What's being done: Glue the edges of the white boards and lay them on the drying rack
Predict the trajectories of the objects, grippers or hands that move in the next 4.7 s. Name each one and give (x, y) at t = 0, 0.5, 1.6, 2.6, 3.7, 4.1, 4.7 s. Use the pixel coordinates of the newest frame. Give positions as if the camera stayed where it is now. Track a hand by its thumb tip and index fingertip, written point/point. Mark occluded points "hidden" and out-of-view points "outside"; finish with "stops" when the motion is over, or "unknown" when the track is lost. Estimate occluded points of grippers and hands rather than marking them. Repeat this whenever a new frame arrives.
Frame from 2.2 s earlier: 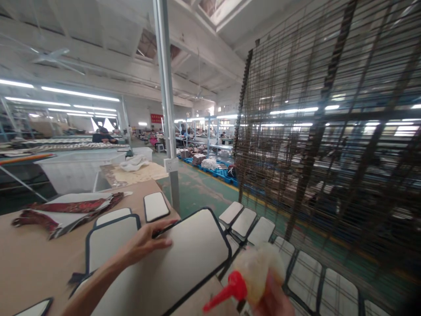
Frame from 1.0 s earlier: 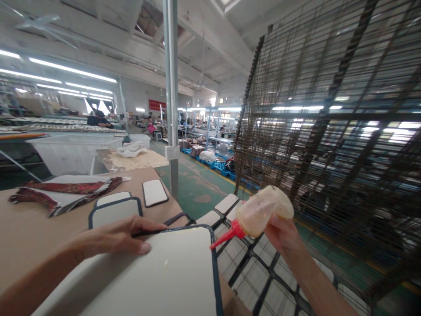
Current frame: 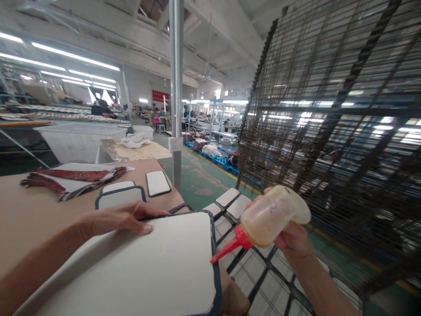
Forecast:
glue squeeze bottle with red nozzle: (271, 219) (274, 225) (274, 222) (258, 217) (250, 221) (246, 225) (240, 230)
long white board with dark edging: (138, 272) (133, 274) (137, 254) (158, 246) (159, 251) (158, 254) (155, 255)
left hand: (157, 231)/(176, 220) (153, 229)/(171, 218) (153, 219)/(169, 206) (157, 221)/(165, 210) (161, 219)/(164, 209) (163, 217)/(165, 207) (164, 210)/(170, 202)
right hand: (277, 216)/(264, 188) (285, 222)/(271, 195) (283, 225)/(279, 197) (264, 217)/(273, 200) (257, 220)/(264, 204) (252, 224)/(257, 209) (247, 230)/(251, 211)

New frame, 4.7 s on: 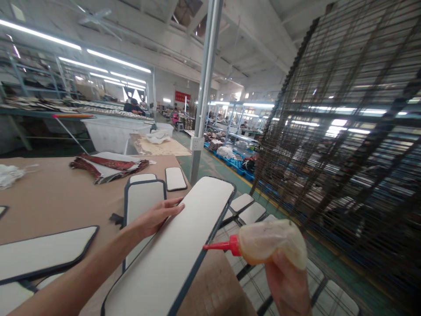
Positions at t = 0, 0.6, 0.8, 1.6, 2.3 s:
glue squeeze bottle with red nozzle: (268, 243) (265, 251) (264, 255) (258, 265) (257, 209)
long white board with dark edging: (176, 250) (179, 248) (181, 246) (184, 228) (189, 238)
left hand: (188, 207)/(191, 200) (194, 199)/(196, 194) (195, 197)/(196, 193) (193, 189)/(193, 185) (195, 199)/(193, 192)
right hand: (277, 244)/(281, 224) (273, 253)/(280, 224) (273, 256)/(279, 226) (265, 267)/(271, 240) (265, 209)/(271, 199)

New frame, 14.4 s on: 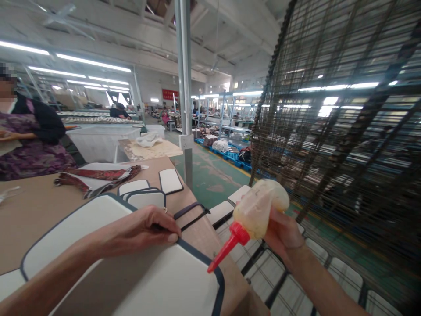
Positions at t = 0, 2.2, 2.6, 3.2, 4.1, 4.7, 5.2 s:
glue squeeze bottle with red nozzle: (258, 211) (265, 226) (267, 229) (270, 233) (266, 215) (252, 208) (248, 216)
long white board with dark edging: (122, 268) hidden (121, 284) (123, 274) (161, 246) (168, 241) (165, 247)
right hand: (269, 205)/(259, 190) (275, 228)/(268, 205) (276, 232)/(265, 205) (278, 233)/(268, 201) (273, 215)/(283, 201) (258, 208)/(263, 198) (255, 216)/(258, 201)

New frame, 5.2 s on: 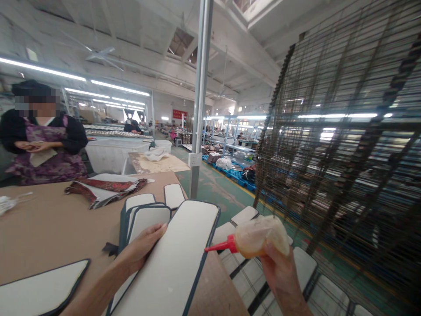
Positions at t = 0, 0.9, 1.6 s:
glue squeeze bottle with red nozzle: (259, 238) (265, 256) (266, 264)
long white board with dark edging: (174, 266) (170, 278) (176, 266)
right hand: (266, 238)/(268, 223) (275, 254)/(270, 234) (273, 264)/(272, 234)

